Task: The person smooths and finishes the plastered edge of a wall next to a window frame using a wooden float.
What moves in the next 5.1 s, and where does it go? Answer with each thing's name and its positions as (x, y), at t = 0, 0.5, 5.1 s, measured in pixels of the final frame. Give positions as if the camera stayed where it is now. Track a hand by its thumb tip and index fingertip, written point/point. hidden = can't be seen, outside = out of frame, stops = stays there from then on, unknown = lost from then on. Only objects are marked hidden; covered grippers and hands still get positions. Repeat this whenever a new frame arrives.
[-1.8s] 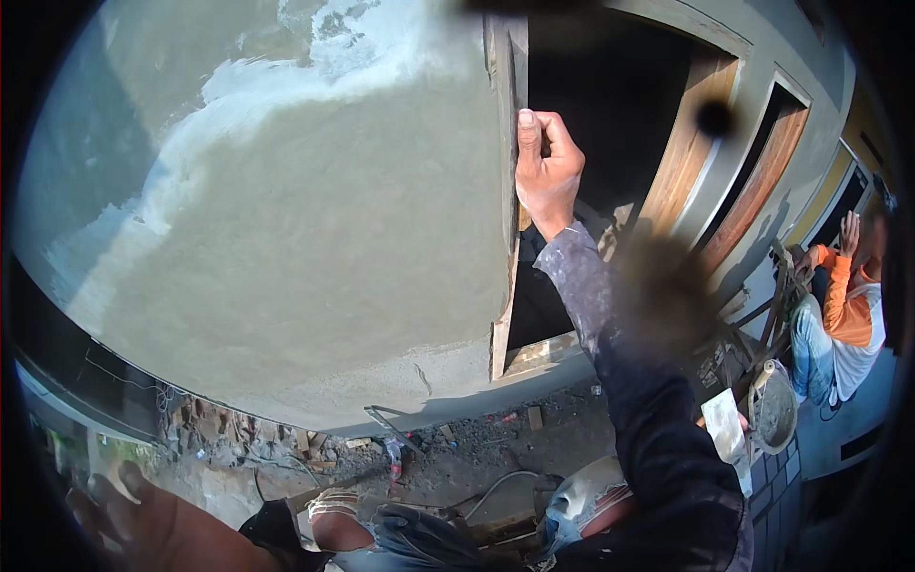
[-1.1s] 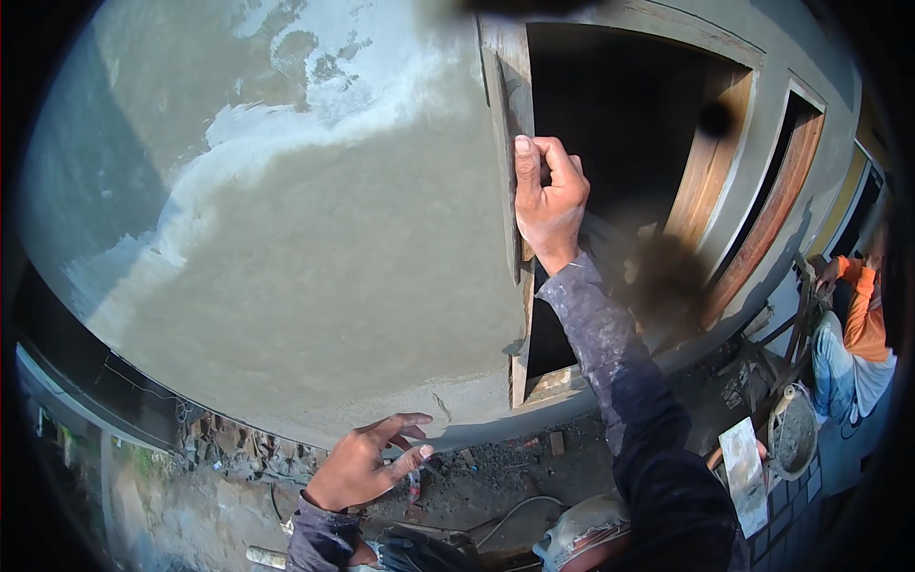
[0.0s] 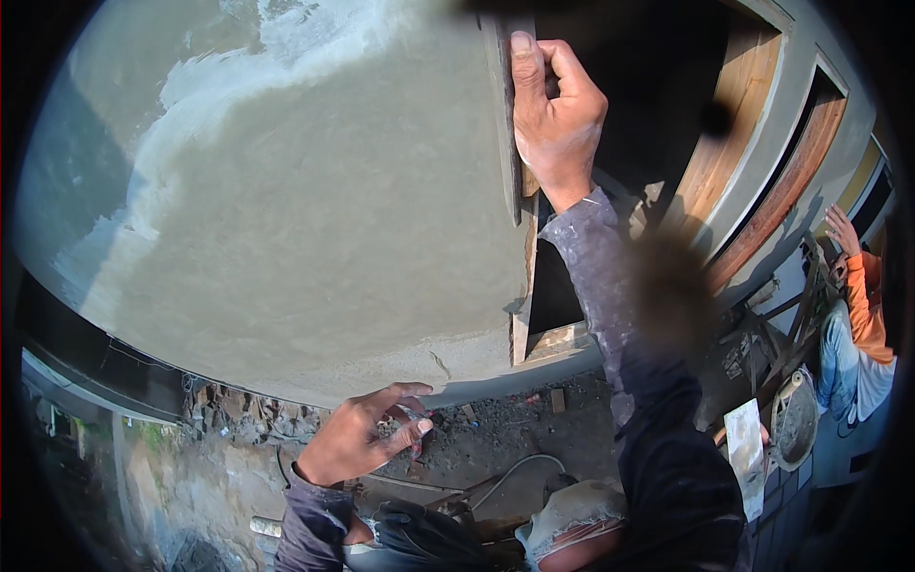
wooden plastering float: (510, 97) (512, 152) (538, 235)
right hand: (502, 39)/(517, 64) (505, 25)/(516, 54) (543, 234)/(547, 233)

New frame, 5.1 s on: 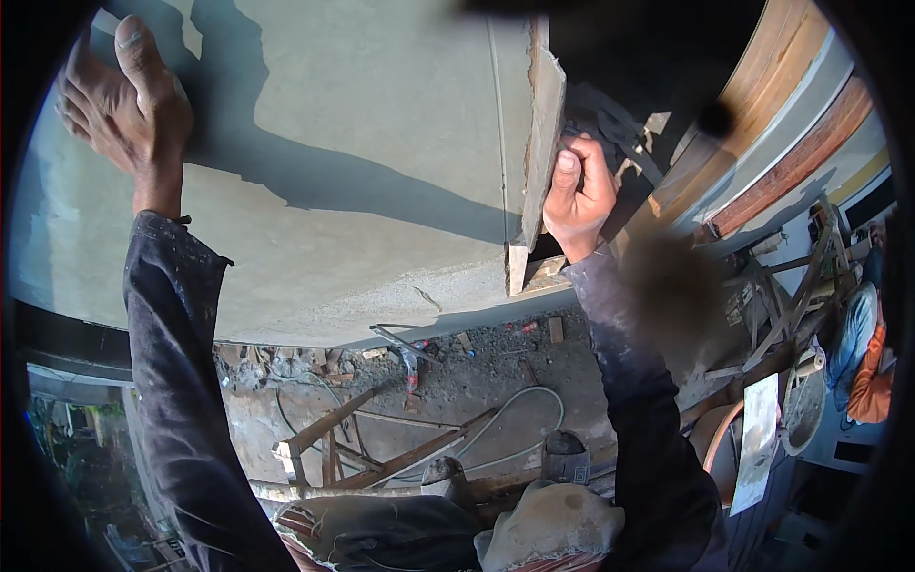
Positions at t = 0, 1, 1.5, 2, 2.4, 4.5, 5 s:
wooden plastering float: (543, 146) outside outside (528, 10) (519, 41) hidden hidden
right hand: (552, 145)/(556, 145) outside outside outside/(538, 10) (516, 25)/(535, 49) (718, 434)/(722, 422) (706, 440)/(718, 420)

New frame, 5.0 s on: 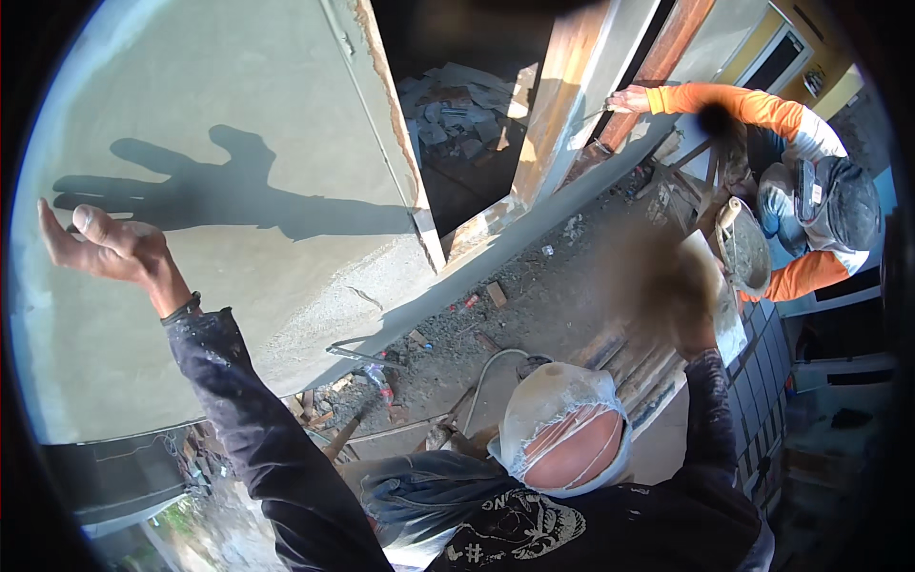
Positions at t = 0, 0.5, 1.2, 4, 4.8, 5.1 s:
wooden plastering float: hidden (738, 308) (706, 355) (407, 179) (408, 169) (399, 142)
left hand: (84, 202)/(45, 206) (90, 185)/(56, 187) (101, 168)/(66, 169) (126, 157)/(75, 147) stops
right hand: (674, 319)/(676, 298) (739, 322)/(743, 302) (725, 353)/(730, 360) (410, 178)/(416, 175) (408, 169)/(418, 163) (398, 141)/(408, 144)

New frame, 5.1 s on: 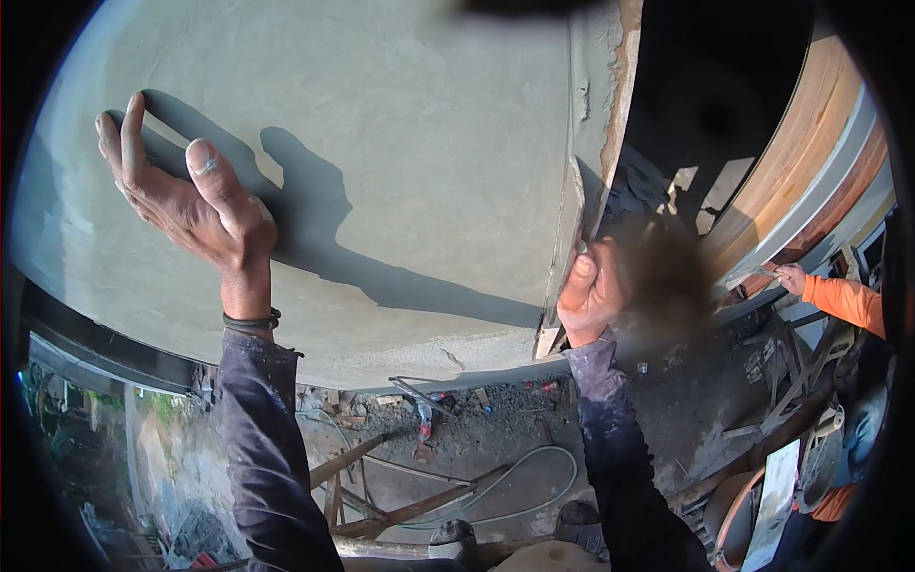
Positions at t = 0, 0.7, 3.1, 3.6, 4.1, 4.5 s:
wooden plastering float: (569, 243) (587, 172) (580, 289) (588, 349) (613, 188) (597, 170)
right hand: (570, 246)/(577, 247) (590, 172)/(595, 187) (578, 295)/(584, 284) (592, 350)/(594, 336) (637, 167)/(621, 167) (629, 148)/(609, 143)

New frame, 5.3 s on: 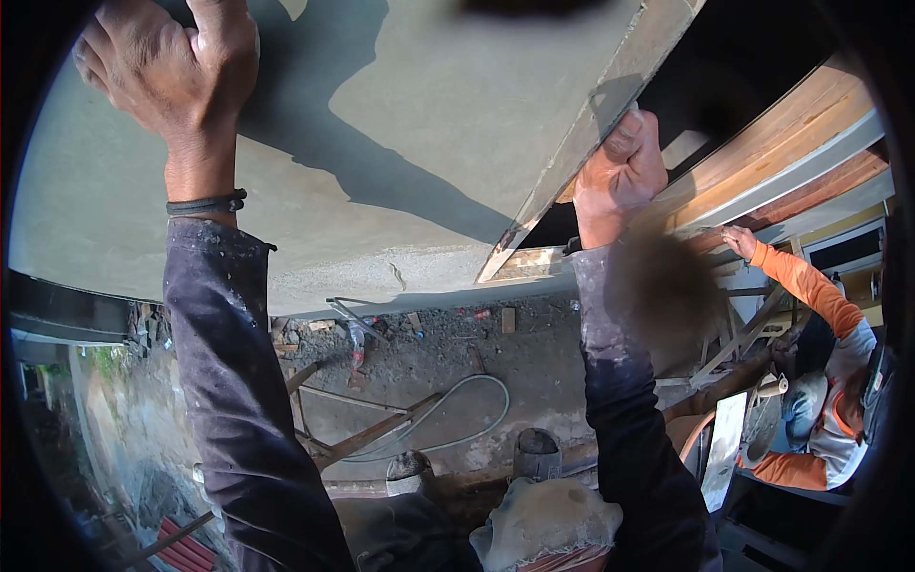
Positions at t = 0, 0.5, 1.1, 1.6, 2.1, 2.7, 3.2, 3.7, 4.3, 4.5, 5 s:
wooden plastering float: (603, 112) (577, 163) (531, 217) (570, 156) outside (641, 50) (552, 174) (601, 398) (644, 450) (655, 463) (676, 490)
right hand: (618, 106)/(605, 112) (580, 158)/(578, 162) (536, 215)/(538, 211) (572, 151)/(577, 156) outside/(660, 6) (657, 46)/(636, 83) (555, 174)/(568, 172) (635, 369)/(621, 378) (701, 505)/(715, 503) (694, 500)/(704, 501) (685, 508)/(689, 501)

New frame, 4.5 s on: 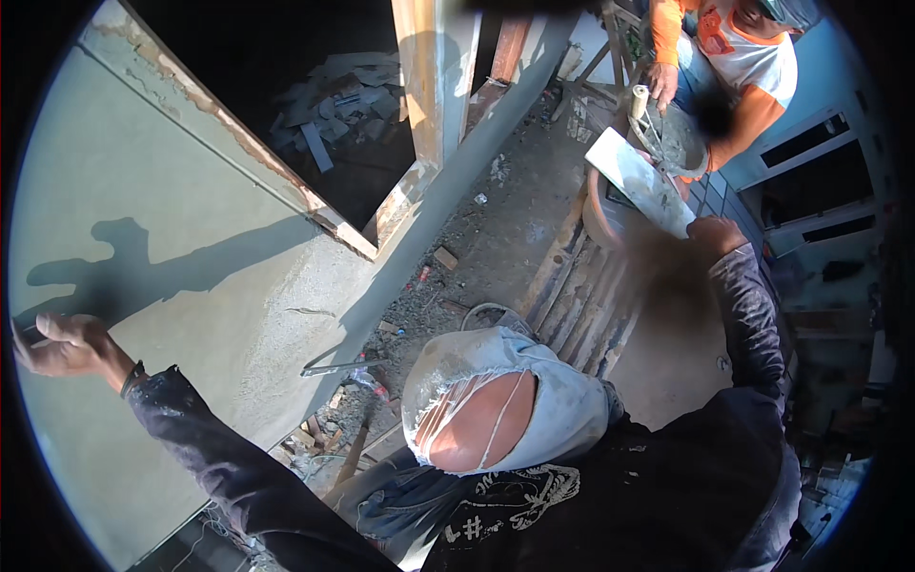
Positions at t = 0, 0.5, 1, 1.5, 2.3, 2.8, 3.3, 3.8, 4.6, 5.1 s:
wooden plastering float: (603, 249) (655, 252) (444, 244) (292, 200) (180, 190) (176, 125) (70, 194) (155, 26) (152, 42) (201, 89)
right hand: (679, 245)/(691, 238) (677, 258)/(678, 250) (449, 238)/(454, 239) (299, 223)/(304, 203) (216, 212)/(216, 186) (188, 178)/(191, 154) (114, 168)/(104, 140) (148, 31)/outside (142, 35)/(148, 4) (191, 83)/(191, 65)

